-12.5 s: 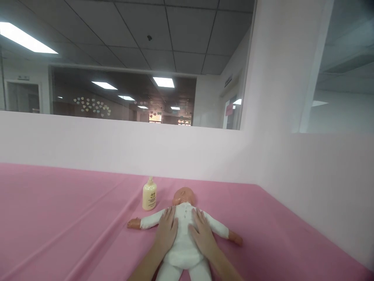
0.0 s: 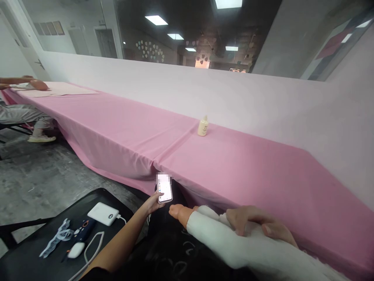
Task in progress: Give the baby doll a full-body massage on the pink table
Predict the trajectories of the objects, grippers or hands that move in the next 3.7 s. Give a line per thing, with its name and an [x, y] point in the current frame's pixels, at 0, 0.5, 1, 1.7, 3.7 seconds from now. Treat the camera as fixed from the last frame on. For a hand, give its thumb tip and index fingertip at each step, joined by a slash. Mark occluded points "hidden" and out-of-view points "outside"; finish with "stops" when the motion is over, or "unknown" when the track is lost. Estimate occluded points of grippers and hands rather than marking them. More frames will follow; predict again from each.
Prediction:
baby doll in white onesie: hidden [261, 251] [245, 239] [239, 219] hidden
smartphone: hidden hidden [163, 194] [160, 202] [162, 204]

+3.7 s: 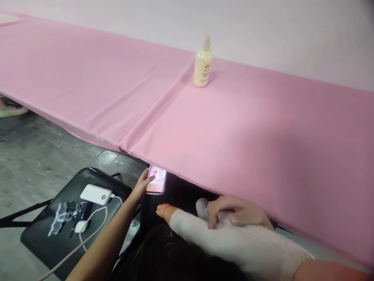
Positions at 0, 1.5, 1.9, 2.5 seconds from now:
left hand: [156, 176]/[155, 169] [157, 187]/[155, 171] [156, 182]/[154, 170] [162, 189]/[152, 173]

